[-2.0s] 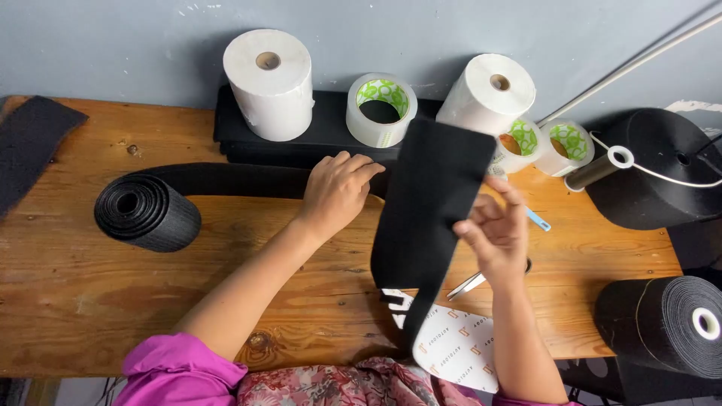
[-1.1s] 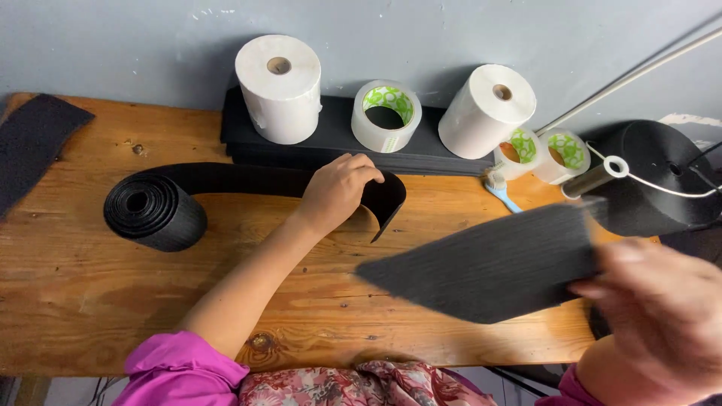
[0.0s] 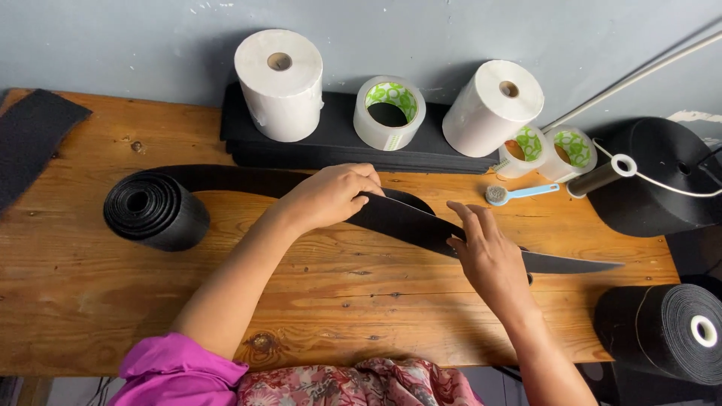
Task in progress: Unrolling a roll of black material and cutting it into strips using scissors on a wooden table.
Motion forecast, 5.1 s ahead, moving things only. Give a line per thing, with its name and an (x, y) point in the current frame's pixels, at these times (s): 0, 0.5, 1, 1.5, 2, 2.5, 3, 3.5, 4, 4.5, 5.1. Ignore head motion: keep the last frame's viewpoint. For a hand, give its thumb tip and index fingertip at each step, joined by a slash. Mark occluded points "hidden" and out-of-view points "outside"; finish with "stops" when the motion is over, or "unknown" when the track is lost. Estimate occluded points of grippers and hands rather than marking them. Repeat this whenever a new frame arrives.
roll of black material with loose end: (157, 210) (170, 209) (175, 210) (181, 209) (169, 200) (152, 202) (184, 207) (186, 203) (183, 210) (183, 210) (153, 188)
black template strip with logo cutout: (468, 241) (455, 232) (434, 230) (395, 222) (377, 223) (360, 220) (360, 236) (365, 259) (361, 227) (360, 222) (395, 209)
black-handled scissors: (526, 276) (526, 276) (526, 276) (526, 276) (526, 276) (526, 276) (526, 276) (439, 236) (493, 203) (482, 181) (482, 181)
left hand: (366, 200)/(378, 197) (371, 207)/(411, 181) (364, 208)/(371, 192) (319, 202)/(316, 197) (274, 192)/(276, 186) (256, 187)/(255, 176) (318, 221)/(312, 208) (319, 232)/(307, 228) (322, 213)/(317, 206) (323, 209)/(318, 204) (208, 196)/(207, 150)
right hand: (453, 244)/(455, 203) (429, 228)/(435, 203) (422, 229)/(436, 220) (423, 234)/(435, 229) (421, 236)/(436, 230) (414, 242)/(442, 236) (409, 256)/(434, 246) (438, 252)/(444, 232) (494, 199)/(493, 189) (416, 237)/(414, 223) (452, 223)/(455, 204)

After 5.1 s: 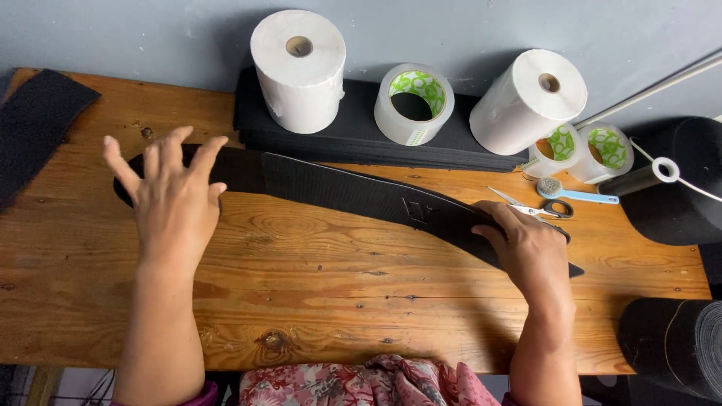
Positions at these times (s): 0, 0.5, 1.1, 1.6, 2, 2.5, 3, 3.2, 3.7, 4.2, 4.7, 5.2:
roll of black material with loose end: (164, 183) (180, 177) (182, 181) (167, 183) (162, 187) (142, 188) (151, 192) (167, 188) (159, 195) (154, 197) (149, 198) (145, 199)
black template strip with logo cutout: (416, 210) (413, 211) (405, 218) (396, 224) (395, 204) (364, 197) (358, 191) (376, 167) (371, 173) stops
left hand: (220, 190)/(220, 141) (256, 167)/(263, 126) (293, 184)/(272, 127) (287, 176)/(264, 137) (263, 165)/(253, 173) (209, 158)/(239, 156) (214, 154)/(248, 142) (238, 149)/(261, 133) (235, 149)/(248, 132) (229, 143)/(237, 135) (223, 147)/(219, 129) (220, 148)/(214, 137)
right hand: (477, 228)/(482, 208) (473, 232)/(501, 228) (464, 232)/(494, 230) (464, 237)/(486, 232) (473, 225)/(486, 217) (480, 219)/(489, 215) (501, 186)/(514, 187) (514, 179)/(515, 175) (508, 189)/(507, 180) (502, 190)/(509, 194) (507, 183)/(521, 196) (508, 184)/(519, 194)

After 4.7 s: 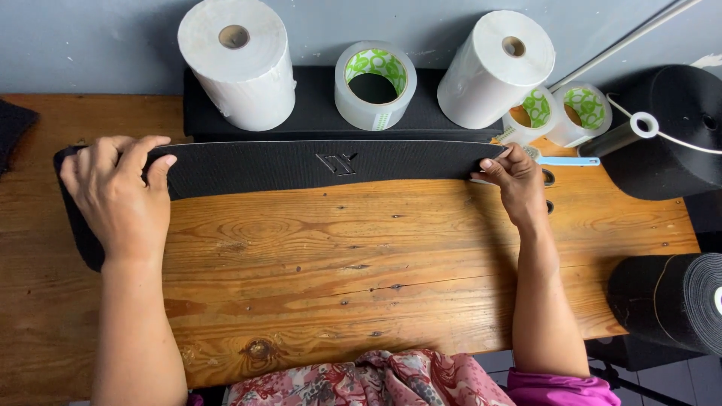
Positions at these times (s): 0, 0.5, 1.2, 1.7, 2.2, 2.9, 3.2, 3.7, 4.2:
roll of black material with loose end: (92, 226) (88, 227) (88, 224) (149, 226) (145, 220) (148, 222) (152, 225) (146, 226) (146, 226)
black template strip with logo cutout: (335, 162) (337, 162) (343, 167) (340, 166) (338, 164) (331, 165) (332, 164) (319, 165) (318, 166)
left hand: (173, 158)/(163, 140) (170, 159)/(159, 149) (169, 156)/(164, 157) (162, 161)/(150, 156) (157, 158)/(153, 159) (147, 155)/(143, 153) (148, 153)/(145, 152) (131, 149)/(123, 147) (131, 151)/(121, 146)
right hand: (483, 159)/(499, 171) (484, 160)/(497, 169) (492, 160)/(512, 172) (485, 165)/(498, 171) (477, 160)/(492, 163) (474, 169)/(481, 181) (479, 168)/(481, 183) (469, 176)/(475, 187) (470, 174)/(476, 187)

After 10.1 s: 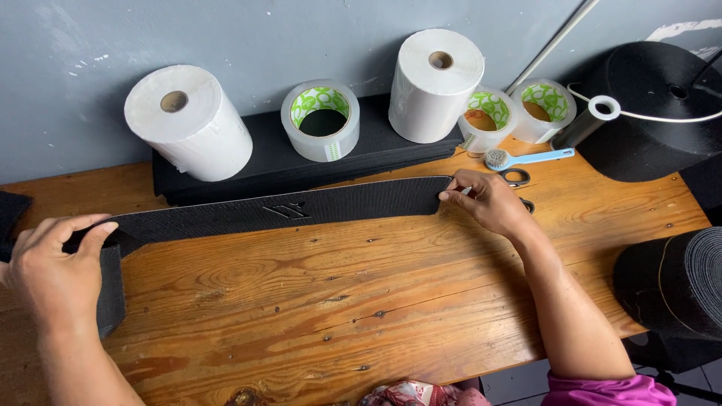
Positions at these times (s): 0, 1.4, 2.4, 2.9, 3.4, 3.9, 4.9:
roll of black material with loose end: (107, 289) (114, 288) (112, 287) (110, 288) (110, 290) (127, 293) (142, 288)
black template strip with logo cutout: (287, 210) (303, 205) (300, 205) (297, 208) (299, 208) (330, 206) (343, 206)
left hand: (109, 219)/(100, 219) (130, 218)/(123, 226) (125, 218)/(119, 224) (122, 218)/(113, 225) (126, 218)/(114, 229) (156, 230)/(149, 225) (164, 235)/(156, 237)
right hand: (441, 194)/(450, 201) (453, 185)/(460, 193) (455, 189)/(459, 196) (452, 189)/(457, 198) (453, 189)/(461, 198) (482, 176)/(487, 186) (491, 170)/(492, 178)

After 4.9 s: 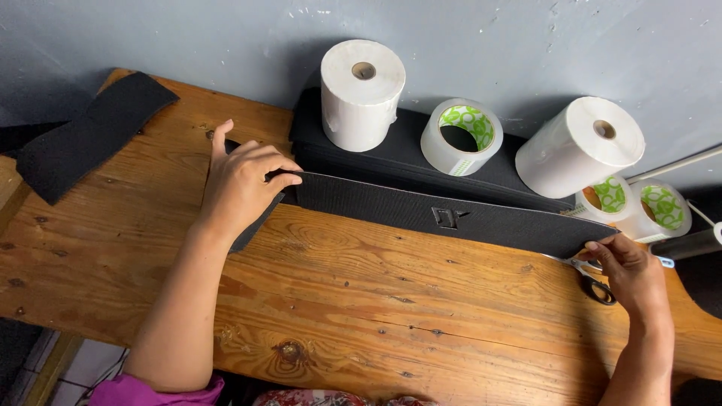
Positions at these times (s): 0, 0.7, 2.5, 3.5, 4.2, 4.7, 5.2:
roll of black material with loose end: (250, 212) (251, 213) (269, 201) (242, 199) (244, 199) (240, 200) (274, 207)
black template strip with logo cutout: (448, 218) (448, 216) (380, 205) (359, 207) (360, 207) (360, 207) (383, 203)
right hand: (590, 245)/(587, 253) (592, 246)/(587, 254) (518, 269)/(526, 283) (522, 278)/(528, 289) (521, 277)/(534, 292) (516, 280)/(530, 288) (520, 269)/(525, 272)

